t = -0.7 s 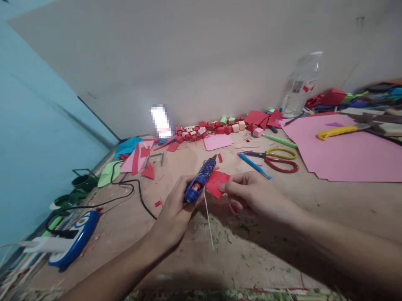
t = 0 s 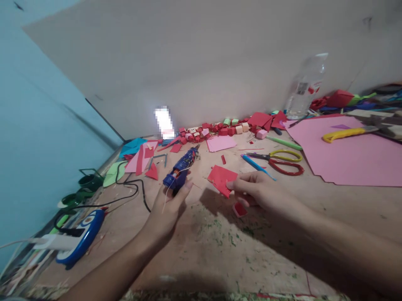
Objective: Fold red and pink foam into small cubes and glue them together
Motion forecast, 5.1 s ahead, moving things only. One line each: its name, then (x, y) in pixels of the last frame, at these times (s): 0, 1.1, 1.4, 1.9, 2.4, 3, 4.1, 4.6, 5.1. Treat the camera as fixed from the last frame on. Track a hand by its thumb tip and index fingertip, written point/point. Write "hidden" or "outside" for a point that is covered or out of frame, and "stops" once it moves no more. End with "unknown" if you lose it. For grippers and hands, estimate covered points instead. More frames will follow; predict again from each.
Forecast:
blue hot glue gun: (181, 170) outside (44, 203) (187, 167) (191, 173) (188, 172) (193, 174) stops
flat red foam piece: (222, 179) (156, 190) (156, 187) stops
folded pink foam strip: hidden hidden hidden (242, 178) (245, 182) (226, 194) (242, 191) (242, 190) (240, 183)
left hand: (189, 182)/(187, 173) outside (70, 211)/(76, 223) (201, 176)/(201, 176) (202, 181)/(198, 185) (202, 179)/(198, 184) (204, 183)/(203, 187) stops
right hand: (225, 186)/(237, 197) (159, 177)/(164, 175) (202, 152)/(206, 151) (240, 185)/(229, 166) (236, 170)/(232, 172) (235, 183)/(232, 183) (243, 195)/(232, 191) (245, 196)/(239, 194) (237, 188)/(235, 186)

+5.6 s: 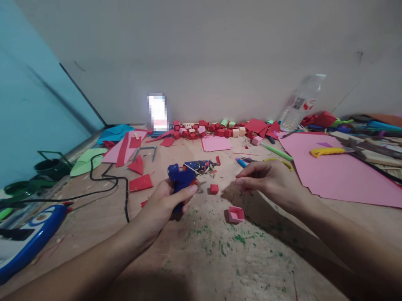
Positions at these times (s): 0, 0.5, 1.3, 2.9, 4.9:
blue hot glue gun: (186, 174) (187, 177) (192, 182) (180, 168) (180, 187)
folded pink foam strip: (239, 178) (237, 176) (234, 175) (236, 169) hidden
small red foam cube: (214, 189) (214, 189) (214, 189) (214, 189) (219, 237)
left hand: (200, 186)/(196, 188) (200, 189)/(196, 193) (209, 199)/(204, 200) (190, 177)/(189, 171) (221, 252)/(217, 244)
right hand: (234, 181)/(237, 183) (235, 178)/(234, 173) (232, 177)/(232, 174) (236, 169)/(238, 171) unknown

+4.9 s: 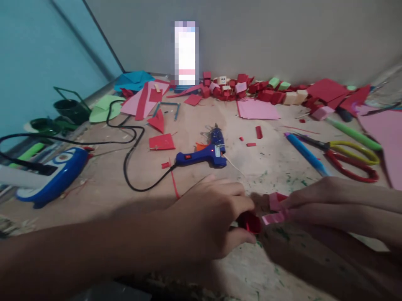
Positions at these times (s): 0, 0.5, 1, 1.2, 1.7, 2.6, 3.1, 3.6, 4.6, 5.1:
small red foam cube: (251, 222) (249, 223) (248, 218) (249, 220) (248, 220) (246, 220) (245, 224) (246, 222) (257, 231) (255, 230)
left hand: (253, 241)/(249, 230) (251, 235)/(252, 225) (246, 228)/(246, 227) (244, 226)/(244, 228) (245, 226)/(242, 228) (244, 230)/(245, 225) (249, 234)/(250, 223) (243, 230)/(248, 223) (248, 234)/(243, 226) (247, 236)/(244, 225)

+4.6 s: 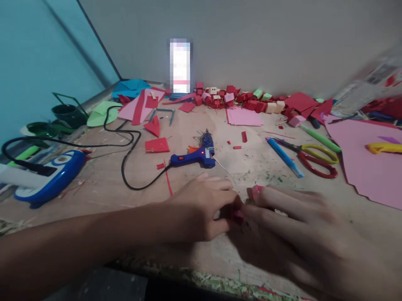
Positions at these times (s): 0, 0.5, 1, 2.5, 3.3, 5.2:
left hand: (233, 225)/(229, 217) (232, 225)/(230, 217) (233, 226)/(230, 215) (233, 225)/(237, 215) (236, 225)/(232, 216) (238, 230)/(238, 216)
right hand: (253, 220)/(254, 238) (246, 220)/(248, 239) (244, 217)/(251, 236) (235, 234)/(246, 247) (241, 227)/(242, 236) (281, 200)/(268, 187)

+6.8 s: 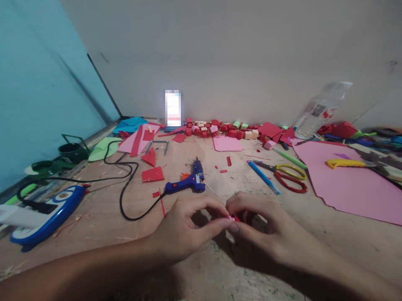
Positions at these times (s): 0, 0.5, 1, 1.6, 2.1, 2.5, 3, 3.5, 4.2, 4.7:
blue hot glue gun: (190, 181) (194, 179) (191, 178) (197, 166) (196, 174) (195, 178) stops
folded pink foam strip: (232, 219) (244, 193) (251, 173) (245, 177) (247, 178) (246, 182) stops
small red foam cube: (235, 222) (242, 196) (249, 178) (244, 183) (246, 185) stops
left hand: (229, 221)/(229, 223) (204, 187)/(207, 180) (187, 191)/(190, 182) (208, 181)/(201, 179) (210, 189)/(207, 199) (214, 193)/(199, 207) (213, 195)/(200, 208) stops
right hand: (228, 224)/(230, 231) (241, 194)/(237, 200) (248, 177)/(245, 178) (241, 181)/(238, 183) (243, 181)/(239, 182) (242, 188)/(239, 192) (244, 186)/(240, 192) (245, 187)/(242, 192) (244, 186)/(240, 190) (244, 186)/(240, 188)

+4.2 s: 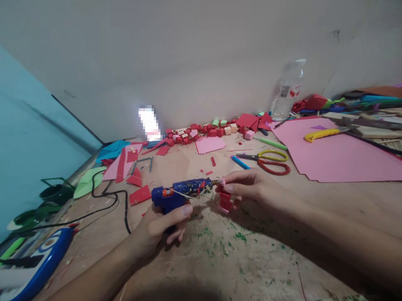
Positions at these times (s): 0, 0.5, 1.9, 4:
blue hot glue gun: (176, 193) (176, 193) (177, 180) (174, 185)
folded pink foam strip: (222, 181) (224, 181) (229, 170) hidden
small red foam cube: (222, 189) (223, 189) (231, 181) (216, 226)
open pink foam box: (225, 204) (225, 204) (225, 204) (218, 232)
left hand: (193, 206)/(188, 218) (193, 207)/(187, 221) (182, 189)/(180, 185) (213, 239)/(216, 232)
right hand: (218, 188)/(219, 192) (220, 188)/(218, 190) (225, 177)/(224, 174) (219, 235)/(233, 250)

